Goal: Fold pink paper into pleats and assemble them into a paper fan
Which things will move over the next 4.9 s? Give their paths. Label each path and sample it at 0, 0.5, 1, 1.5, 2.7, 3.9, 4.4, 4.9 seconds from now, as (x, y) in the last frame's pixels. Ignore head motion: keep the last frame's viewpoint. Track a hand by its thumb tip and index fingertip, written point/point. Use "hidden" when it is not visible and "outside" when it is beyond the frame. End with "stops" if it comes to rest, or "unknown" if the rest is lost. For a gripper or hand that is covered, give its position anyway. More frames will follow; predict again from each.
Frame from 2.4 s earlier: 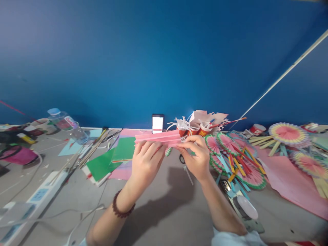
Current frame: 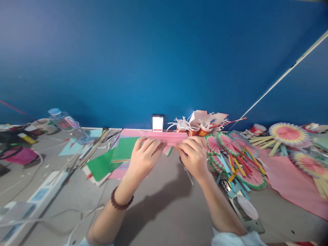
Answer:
pink pleated paper with green edges: (165, 138) (166, 137) (168, 138) (168, 137) (173, 150) (173, 152) (173, 163) (172, 169)
left hand: (161, 147)/(167, 145) (161, 147)/(166, 148) (158, 146)/(165, 145) (160, 148)/(165, 149) (164, 149)/(166, 134) (167, 150)/(168, 151) (166, 154)/(170, 154) (169, 159)/(174, 159)
right hand: (179, 145)/(176, 148) (175, 146)/(172, 147) (176, 147)/(174, 151) (175, 147)/(172, 149) (174, 148)/(176, 140) (176, 152)/(175, 149) (179, 153)/(175, 153) (176, 160)/(176, 158)

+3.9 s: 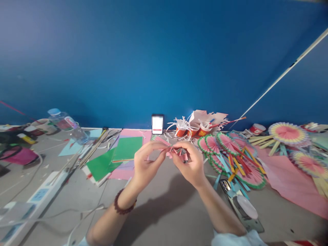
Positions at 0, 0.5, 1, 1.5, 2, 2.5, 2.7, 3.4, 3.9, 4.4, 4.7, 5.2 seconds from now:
pink pleated paper with green edges: (172, 152) (172, 163) (171, 169) (176, 170) (173, 162) (171, 161) (172, 162) (172, 164) (172, 165) (172, 167) (170, 164) (167, 160)
left hand: (166, 150)/(167, 150) (165, 154)/(169, 154) (168, 158)/(173, 158) (167, 159)/(174, 159) (167, 157)/(170, 154) (165, 153)/(166, 152) (165, 153)/(166, 152) (165, 149)/(163, 150) (167, 151)/(166, 150) (167, 151)/(166, 153) (164, 147)/(164, 149) (161, 145)/(159, 148)
right hand: (175, 152)/(174, 149) (178, 153)/(174, 153) (175, 160)/(175, 158) (175, 156)/(176, 159) (172, 154)/(175, 154) (173, 154)/(172, 154) (175, 152)/(172, 155) (172, 154)/(170, 154) (172, 154)/(170, 157) (173, 153)/(170, 157) (171, 152)/(169, 153) (171, 151)/(169, 153)

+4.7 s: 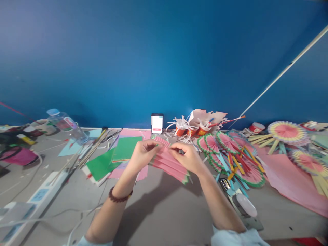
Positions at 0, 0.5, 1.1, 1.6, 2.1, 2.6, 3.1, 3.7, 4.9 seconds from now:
pink pleated paper with green edges: (170, 163) (167, 159) (167, 158) (166, 158) (164, 161) (163, 157) (163, 157) (161, 159) (161, 162)
left hand: (164, 146)/(163, 148) (160, 145)/(158, 147) (160, 145)/(160, 147) (160, 149)/(162, 149) (163, 149)/(164, 154) (157, 145)/(158, 148) (157, 146)/(158, 151) (154, 147)/(157, 151) (161, 151)/(162, 155)

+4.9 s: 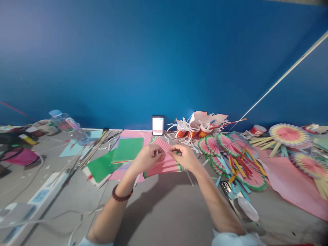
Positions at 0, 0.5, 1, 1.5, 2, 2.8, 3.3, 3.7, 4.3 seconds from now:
pink pleated paper with green edges: (162, 165) (162, 165) (163, 161) (163, 160) (164, 160) (165, 160) (166, 156) (166, 161) (168, 158)
left hand: (162, 154)/(163, 157) (159, 154)/(164, 157) (159, 153)/(162, 156) (162, 152)/(161, 155) (161, 152)/(161, 157) (160, 153)/(162, 157) (160, 149)/(162, 145) (159, 150)/(165, 148) (163, 152)/(167, 142)

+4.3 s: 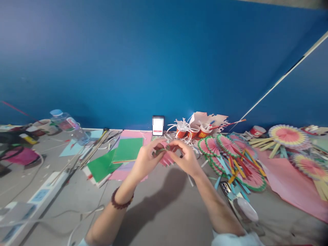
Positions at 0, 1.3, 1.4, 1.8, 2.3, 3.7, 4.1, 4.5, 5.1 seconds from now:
pink pleated paper with green edges: (167, 157) (163, 153) (163, 153) (166, 155) (168, 155) (167, 154) (166, 152) (163, 149) (163, 149)
left hand: (163, 151)/(167, 141) (161, 152)/(163, 154) (161, 153)/(164, 155) (162, 153)/(166, 155) (163, 154)/(167, 156) (164, 157)/(170, 156) (168, 157)/(170, 156) (167, 155)/(169, 156) (162, 153)/(162, 152)
right hand: (169, 151)/(168, 147) (165, 156)/(166, 153) (165, 156)/(166, 153) (167, 155)/(168, 155) (169, 154)/(169, 155) (168, 154)/(168, 155) (169, 153)/(168, 156) (168, 153)/(168, 155) (169, 152)/(167, 152)

